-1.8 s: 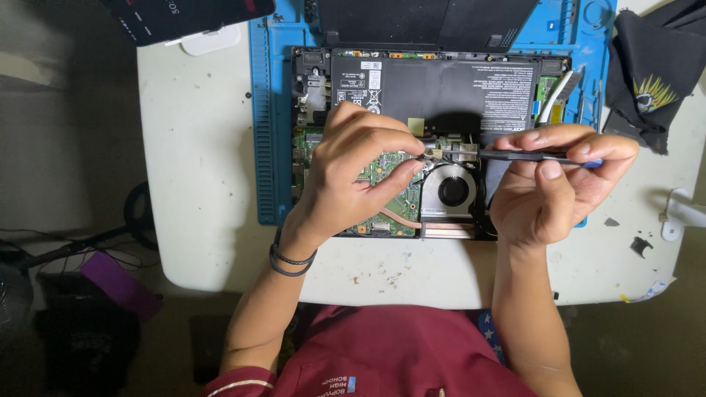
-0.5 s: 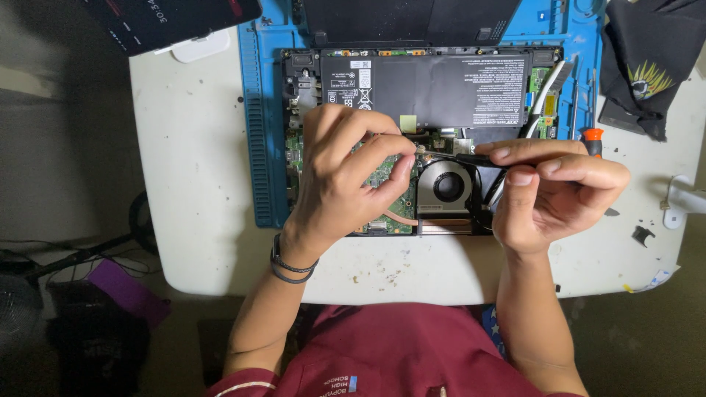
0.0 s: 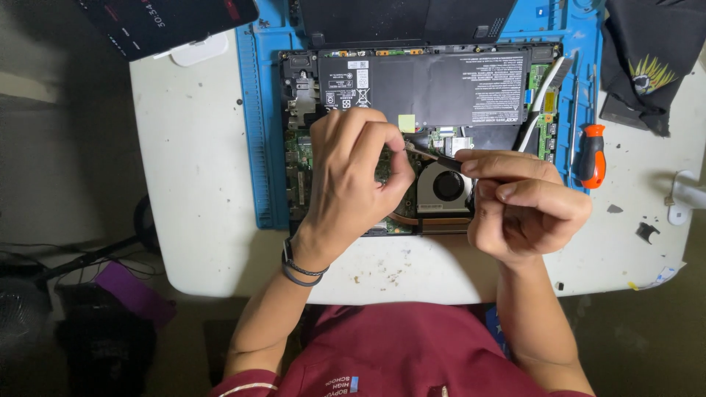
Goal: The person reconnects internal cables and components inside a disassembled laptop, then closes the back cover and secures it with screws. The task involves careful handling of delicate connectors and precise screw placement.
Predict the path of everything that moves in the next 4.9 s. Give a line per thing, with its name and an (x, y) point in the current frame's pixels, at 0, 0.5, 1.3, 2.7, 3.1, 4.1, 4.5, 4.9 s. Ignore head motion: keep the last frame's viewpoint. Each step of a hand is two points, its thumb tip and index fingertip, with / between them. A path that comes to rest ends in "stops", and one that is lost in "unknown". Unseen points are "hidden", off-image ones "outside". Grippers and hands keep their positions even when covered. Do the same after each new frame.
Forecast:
black precision screwdriver with blue cap: (459, 165) (457, 170) (530, 170) (572, 166) (616, 152) (612, 110) (614, 106) (601, 103)
left hand: (390, 149)/(392, 149) (391, 158)/(393, 159) (379, 148)/(378, 150) (400, 151)/(404, 142) (397, 159)/(410, 147) (393, 163)/(414, 147) stops
right hand: (493, 181)/(518, 198) (497, 189)/(524, 199) (612, 180)/(659, 177) (675, 182)/outside (666, 173)/outside (651, 105)/outside (668, 108)/outside (643, 86)/(676, 55)

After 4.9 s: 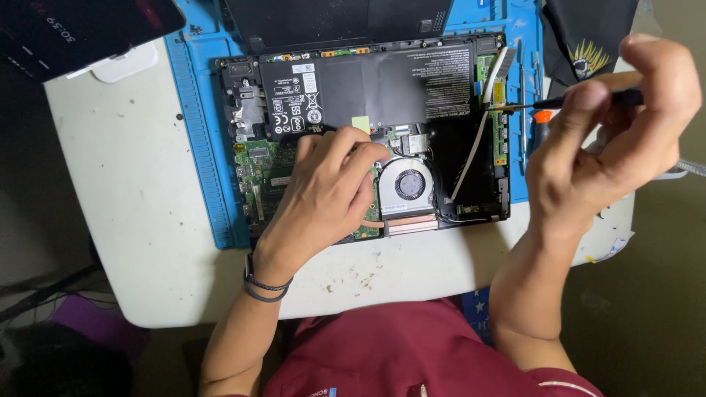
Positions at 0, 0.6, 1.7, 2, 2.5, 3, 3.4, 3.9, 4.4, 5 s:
black precision screwdriver with blue cap: (558, 103) (557, 88) (549, 110) (553, 114) (575, 105) (578, 106) (596, 111) (587, 165) (564, 166) (539, 125)
white and black cleaning brush: (483, 119) (483, 119) (483, 119) (481, 119) (505, 139) (498, 170) (461, 162) (446, 129) (452, 42) (515, 53)
left hand: (358, 172)/(382, 159) (355, 172)/(380, 162) (477, 186)/(453, 168) (446, 164)/(472, 140) (465, 176)/(483, 153) (446, 197)/(444, 189) (400, 174)/(412, 165) (404, 140)/(423, 131) (374, 91)/(360, 39) (264, 54)/(245, 34)
right hand: (597, 86)/(624, 52) (588, 56)/(650, 21) (584, 81)/(617, 74) (582, 89)/(616, 83) (603, 84)/(638, 53) (598, 72)/(648, 68) (648, 82)/outside (452, 127)/(456, 108) (460, 80)/(468, 71) (515, 72)/(531, 64)

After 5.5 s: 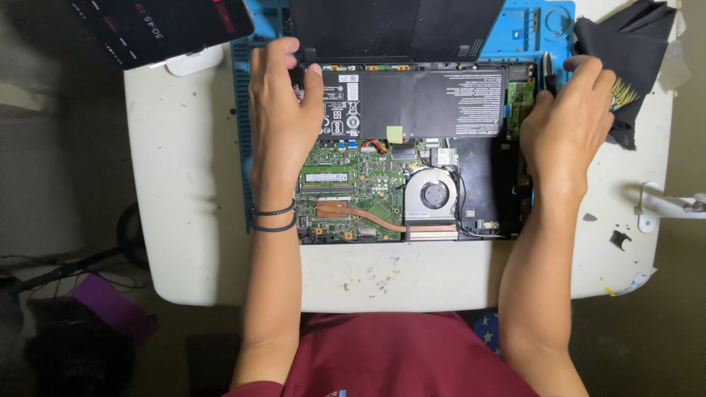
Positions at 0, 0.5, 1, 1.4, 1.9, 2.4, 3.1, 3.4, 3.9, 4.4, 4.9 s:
black precision screwdriver with blue cap: (560, 142) (560, 126) stops
black laptop back cover: (395, 29) (395, 22) (400, 25) (396, 35) (452, 60) (421, 109) (414, 135) (417, 146) (412, 150) (408, 149) (405, 151)
left hand: (310, 68)/(298, 49) (307, 67)/(298, 50) (300, 61)/(299, 53) (298, 67)/(296, 59) (364, 164)/(350, 161) (255, 137)/(273, 174) (290, 116)/(263, 130) (298, 131)/(263, 178) (301, 142)/(269, 157) (297, 128)/(271, 122) (293, 103)/(275, 71)
right hand: (548, 100)/(568, 70) (478, 61)/(490, 56) (482, 53)/(500, 46) (491, 49)/(510, 47) (579, 94)/(582, 77) (613, 98)/(595, 91) (559, 76)/(554, 50) (558, 94)/(565, 72) (554, 93)/(557, 73) (534, 97)/(546, 68) (533, 99)/(551, 67)

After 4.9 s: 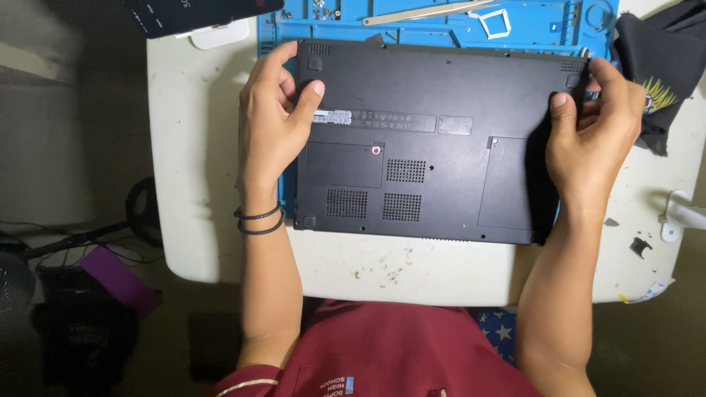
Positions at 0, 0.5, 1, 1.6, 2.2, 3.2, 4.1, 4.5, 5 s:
black precision screwdriver with blue cap: (595, 118) (595, 118) (595, 118) (595, 118) (595, 118) (595, 118) (595, 118) (595, 118) (581, 109)
left hand: (314, 86)/(298, 51) (311, 86)/(293, 42) (320, 87)/(295, 45) (420, 200)/(406, 88) (418, 232)/(410, 102) (514, 119)/(552, 69) (513, 129)/(549, 72) (523, 164)/(549, 86) (528, 226)/(549, 116)
right hand: (563, 97)/(586, 64) (557, 94)/(581, 63) (558, 108)/(559, 65) (447, 186)/(514, 86) (459, 241)/(481, 119) (501, 192)/(548, 140) (562, 147)/(566, 147) (555, 180)/(552, 170) (575, 136)/(586, 142)

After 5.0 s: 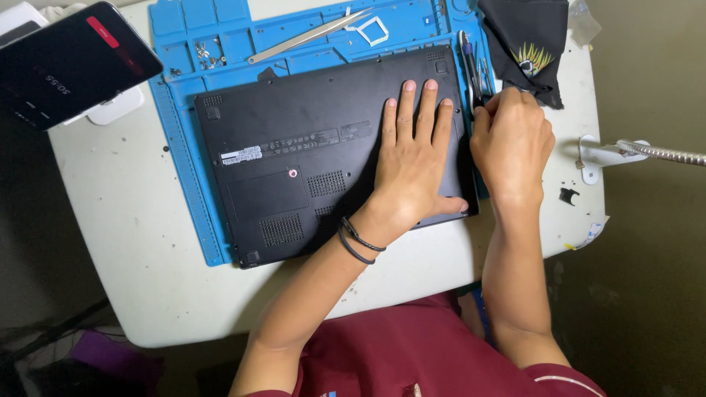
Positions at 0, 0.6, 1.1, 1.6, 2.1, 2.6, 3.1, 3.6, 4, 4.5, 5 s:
black precision screwdriver with blue cap: (477, 88) (485, 86) (478, 94) (506, 87) (412, 68) (410, 72) (371, 97) (450, 74) (446, 69) (378, 102) (381, 128)
left hand: (463, 207)/(447, 103) (474, 209)/(453, 99) (391, 177)/(338, 96) (356, 152)/(269, 98) (307, 130)/(234, 86) (314, 128)/(257, 83) (312, 127)/(267, 83) (297, 126)/(263, 82) (307, 133)/(270, 91) (354, 170)/(347, 168) (326, 170)/(326, 172)
right hand: (481, 113)/(492, 116) (491, 107)/(496, 109) (482, 108)/(495, 110) (506, 100)/(511, 99) (413, 77)/(415, 70) (412, 80)/(407, 58) (376, 104)/(367, 80) (452, 86)/(451, 72) (445, 75)/(447, 68) (367, 109)/(366, 102) (390, 115)/(387, 109)

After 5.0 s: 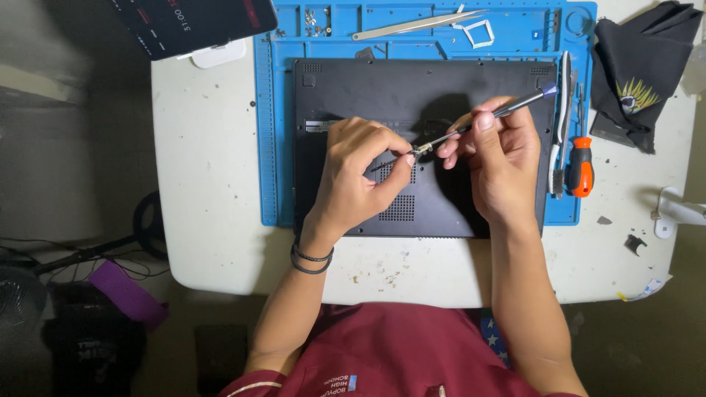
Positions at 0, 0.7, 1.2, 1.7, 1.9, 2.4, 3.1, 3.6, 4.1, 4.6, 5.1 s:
black precision screwdriver with blue cap: (468, 128) (538, 146) (529, 153) (521, 159) (509, 163) (451, 157) (450, 140) (466, 146) (476, 133) (507, 138) (507, 138)
left hand: (410, 155)/(410, 157) (411, 163)/(405, 172) (418, 170)/(414, 165) (416, 176)/(421, 150) (393, 165)/(408, 155) (437, 158)/(439, 166) (410, 124)/(434, 97) (375, 125)/(396, 126) (391, 137)/(408, 135) (435, 164)/(429, 153) (430, 152)/(423, 150)
right hand: (484, 116)/(479, 110) (551, 129)/(569, 134) (537, 138)/(559, 143) (524, 147)/(547, 150) (503, 153)/(523, 155) (411, 167)/(449, 156) (451, 142)/(461, 81) (470, 115)/(489, 108) (483, 123)/(509, 73) (566, 122)/(610, 82) (568, 126)/(607, 98)

